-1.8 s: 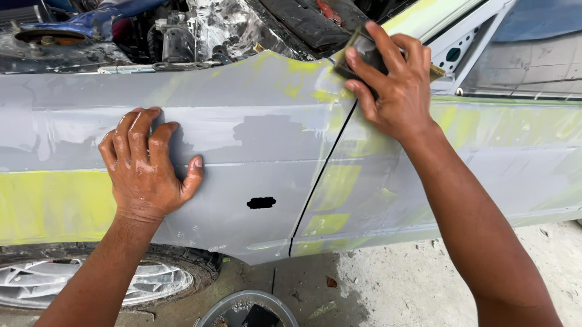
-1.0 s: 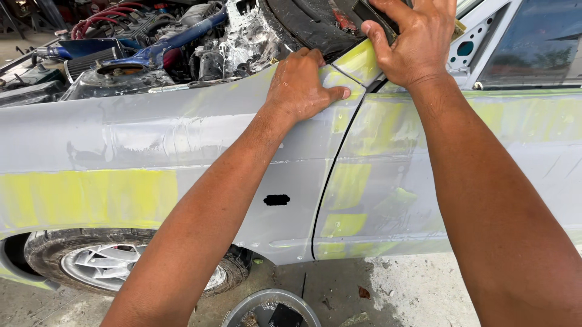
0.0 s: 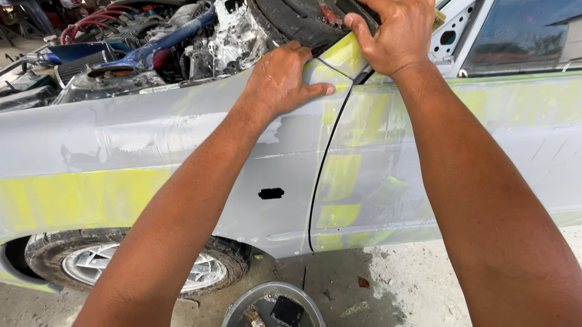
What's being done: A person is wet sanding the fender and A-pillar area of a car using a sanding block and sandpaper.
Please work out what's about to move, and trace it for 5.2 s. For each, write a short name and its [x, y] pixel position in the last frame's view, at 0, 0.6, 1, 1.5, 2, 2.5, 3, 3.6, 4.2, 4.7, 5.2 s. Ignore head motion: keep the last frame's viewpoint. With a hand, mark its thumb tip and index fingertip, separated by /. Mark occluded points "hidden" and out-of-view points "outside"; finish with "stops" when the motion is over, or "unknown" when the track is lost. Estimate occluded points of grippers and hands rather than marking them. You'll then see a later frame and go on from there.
sanding block wrapped in black sandpaper: [375, 13] outside outside outside outside outside outside [340, 43] [333, 42] [293, 58] [298, 54]
left hand: [334, 96]/[307, 70] [338, 105]/[304, 80] [332, 110]/[305, 88] [333, 105]/[307, 88] [331, 107]/[308, 85] [312, 77]/[297, 43] [349, 115]/[329, 69] [217, 60]/[202, 64] [220, 74]/[202, 83] [215, 70]/[198, 81] [215, 74]/[196, 82]
right hand: [350, 19]/[360, 4] [352, 9]/outside outside outside outside outside outside [326, 67]/[332, 44] [322, 61]/[315, 48] [284, 84]/[271, 64] [296, 70]/[281, 67]

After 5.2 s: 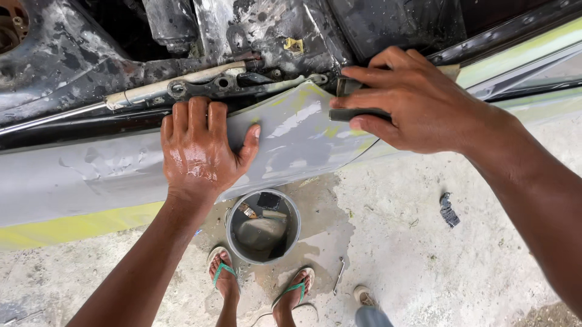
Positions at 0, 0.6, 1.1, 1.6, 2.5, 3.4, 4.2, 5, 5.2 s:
sanding block wrapped in black sandpaper: [362, 98] [374, 98] [367, 98] [394, 259] [281, 240] [331, 130] [307, 90] [297, 85] [293, 81]
left hand: [255, 129]/[219, 124] [254, 128]/[217, 127] [254, 131]/[214, 127] [367, 155]/[346, 101] [234, 158]/[200, 129] [242, 156]/[202, 133] [230, 149]/[190, 127] [188, 146]/[182, 114] [184, 146]/[178, 111]
right hand: [359, 130]/[335, 108] [370, 131]/[348, 115] [362, 134]/[341, 114] [397, 261]/[383, 235] [264, 246]/[267, 246] [320, 161]/[319, 131] [290, 123]/[294, 89] [275, 91]/[294, 69] [268, 100]/[278, 73]

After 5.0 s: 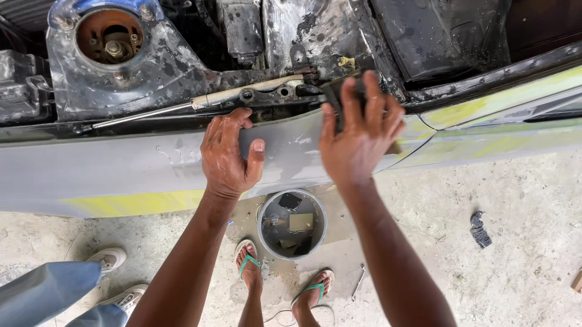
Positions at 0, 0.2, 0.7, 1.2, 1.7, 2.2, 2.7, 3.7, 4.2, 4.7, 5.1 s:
sanding block wrapped in black sandpaper: [350, 100] [348, 96] [342, 132] [368, 107] [372, 113] [400, 118] [391, 120] [356, 136] [385, 147] [413, 155] [423, 160]
left hand: [258, 145]/[253, 118] [256, 145]/[251, 116] [265, 150]/[255, 119] [269, 151]/[254, 119] [280, 158]/[258, 123] [287, 156]/[264, 122] [287, 155]/[261, 125] [291, 155]/[263, 124] [296, 150]/[266, 121] [300, 146]/[305, 123] [305, 146]/[275, 126]
right hand: [331, 104]/[349, 86] [324, 111]/[335, 89] [322, 152]/[334, 128] [346, 126]/[358, 103] [351, 125]/[369, 103] [379, 138]/[393, 114] [369, 138]/[385, 117] [337, 150]/[349, 129] [361, 152]/[392, 139] [395, 155]/[419, 147] [406, 159]/[425, 154]

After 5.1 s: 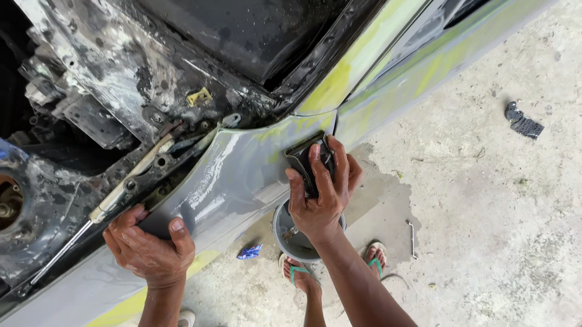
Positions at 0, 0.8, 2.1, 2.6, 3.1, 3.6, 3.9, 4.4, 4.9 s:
sanding block wrapped in black sandpaper: [313, 163] [333, 147] [314, 153] [336, 142] [339, 151] [346, 198] [336, 163] [337, 153] [343, 146]
left hand: [174, 226]/[145, 216] [181, 223]/[147, 215] [178, 229]/[149, 221] [183, 225]/[146, 215] [185, 229]/[152, 234] [189, 227]/[159, 233] [194, 225]/[155, 211] [190, 222]/[155, 212] [190, 225]/[156, 216]
right hand: [292, 174]/[312, 155] [314, 161]/[333, 140] [294, 158]/[316, 146] [316, 155]/[338, 131] [322, 163]/[336, 143] [329, 216]/[346, 189] [318, 179]/[336, 154] [318, 162]/[333, 139] [324, 161]/[337, 135]

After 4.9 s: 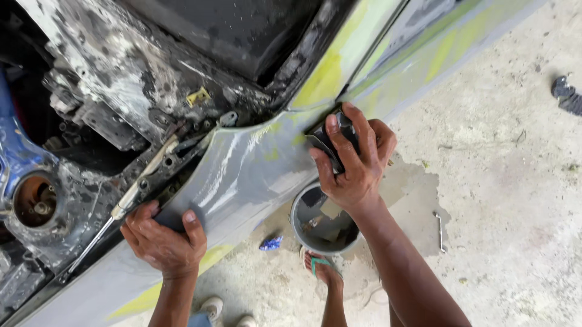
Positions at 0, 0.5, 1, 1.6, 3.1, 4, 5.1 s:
sanding block wrapped in black sandpaper: [335, 138] [323, 146] [299, 167] [299, 163] [328, 176] [301, 178] hidden
left hand: [188, 220]/[158, 212] [184, 218]/[154, 211] [181, 217]/[155, 211] [182, 219]/[154, 212] [192, 219]/[161, 211] [192, 219]/[163, 212] [308, 250]/[296, 247]
right hand: [315, 155]/[328, 126] [303, 160]/[319, 136] [278, 179]/[295, 156] [278, 175]/[297, 150] [311, 194]/[331, 174] [281, 192]/[293, 174] [325, 222]/[324, 230]

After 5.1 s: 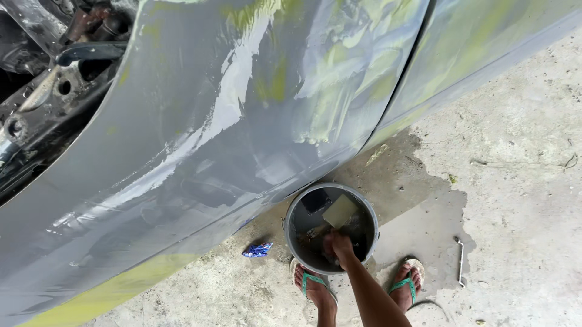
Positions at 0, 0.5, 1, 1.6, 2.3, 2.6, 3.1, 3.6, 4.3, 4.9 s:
sanding block wrapped in black sandpaper: hidden hidden hidden [333, 259] [347, 277] [359, 286] [371, 293] [362, 318] outside outside
left hand: [308, 269]/[293, 262] [298, 305]/[297, 301] unknown
right hand: [335, 234]/[332, 244] [340, 31]/outside [280, 310]/[313, 243] [338, 254]/[350, 241] [362, 287]/[362, 250] [379, 296]/[374, 256] [400, 301]/[393, 266] [397, 317]/[400, 294] outside outside/[433, 308]

